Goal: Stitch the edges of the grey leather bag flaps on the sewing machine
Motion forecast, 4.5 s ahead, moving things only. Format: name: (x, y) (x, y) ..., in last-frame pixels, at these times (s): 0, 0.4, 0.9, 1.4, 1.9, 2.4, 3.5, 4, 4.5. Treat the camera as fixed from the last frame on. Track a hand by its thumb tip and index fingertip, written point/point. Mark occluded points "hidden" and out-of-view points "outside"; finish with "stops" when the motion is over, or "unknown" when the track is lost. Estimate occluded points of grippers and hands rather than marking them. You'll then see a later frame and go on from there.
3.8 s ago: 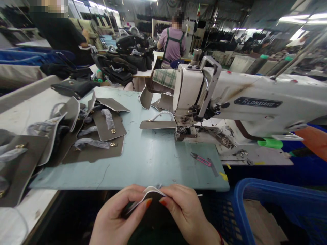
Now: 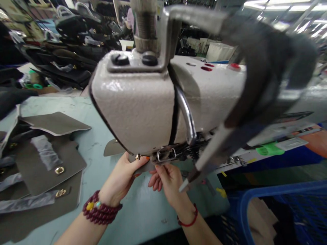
grey leather flap with wrapped handle: (144, 163) (146, 162) (144, 162) (145, 161) (137, 155) (121, 144) (133, 176) stops
grey leather flap with wrapped handle: (114, 148) (114, 148) (114, 148) (114, 148) (114, 148) (114, 148) (114, 148) (85, 151) (60, 177)
pink thread snips: (203, 182) (203, 182) (203, 182) (203, 182) (203, 182) (203, 182) (193, 181) (173, 183) (168, 185)
left hand: (150, 157)/(147, 151) (152, 162)/(152, 163) (153, 162)/(152, 165) (152, 159)/(149, 163) (150, 158)/(147, 161) (151, 159)/(149, 167) (140, 194)/(143, 183) (82, 130)/(85, 126) (69, 142)/(66, 140)
right hand: (158, 161)/(149, 177) (157, 165)/(151, 178) (157, 164)/(150, 177) (156, 161)/(148, 170) (156, 166)/(149, 177) (162, 167)/(154, 175) (195, 181)/(193, 175) (173, 186)/(172, 181) (169, 188)/(167, 192)

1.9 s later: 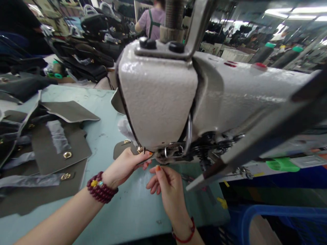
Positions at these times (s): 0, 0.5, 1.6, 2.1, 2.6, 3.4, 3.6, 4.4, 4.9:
grey leather flap with wrapped handle: (141, 151) (127, 138) (134, 171) (134, 171) (134, 171) (130, 168) (115, 174) (118, 169) (115, 169)
grey leather flap with wrapped handle: (124, 148) (124, 148) (124, 148) (91, 140) (66, 161) hidden hidden hidden hidden
pink thread snips: (200, 187) (200, 187) (194, 186) (174, 183) (168, 185) (194, 186) stops
left hand: (153, 155)/(150, 158) (155, 157)/(151, 164) (140, 189)/(144, 179) (94, 119)/(96, 116) (81, 129)/(78, 127) (149, 173)/(152, 153) (146, 174)/(150, 157) (149, 164)/(149, 156) (152, 164)/(145, 157)
right hand: (158, 164)/(150, 174) (165, 166)/(155, 173) (196, 186)/(194, 180) (173, 187)/(172, 182) (168, 189)/(166, 192) (158, 173)/(154, 184) (160, 174)/(155, 188) (164, 167)/(155, 176) (160, 173)/(153, 175)

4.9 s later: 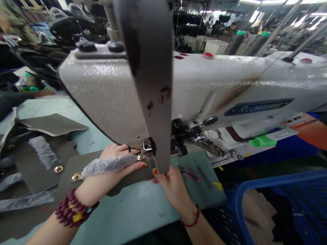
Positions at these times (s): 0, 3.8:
grey leather flap with wrapped handle: (110, 174) (124, 179)

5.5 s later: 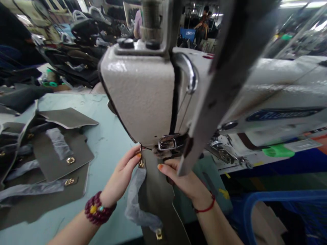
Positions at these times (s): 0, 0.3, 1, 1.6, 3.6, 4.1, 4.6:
grey leather flap with wrapped handle: (156, 197) (158, 205) (155, 193) (152, 183) (138, 160) (141, 166) (145, 172)
right hand: (158, 167)/(169, 177) (162, 188)/(160, 199) (162, 177)/(159, 191) (159, 159)/(161, 174) (155, 157)/(148, 166) (156, 163)/(149, 168) (157, 159)/(154, 174)

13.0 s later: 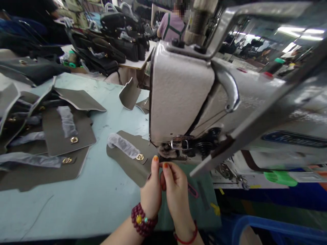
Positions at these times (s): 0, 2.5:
left hand: (162, 171)/(155, 161) (139, 177)/(139, 177)
right hand: (164, 164)/(159, 175) (160, 153)/(150, 164)

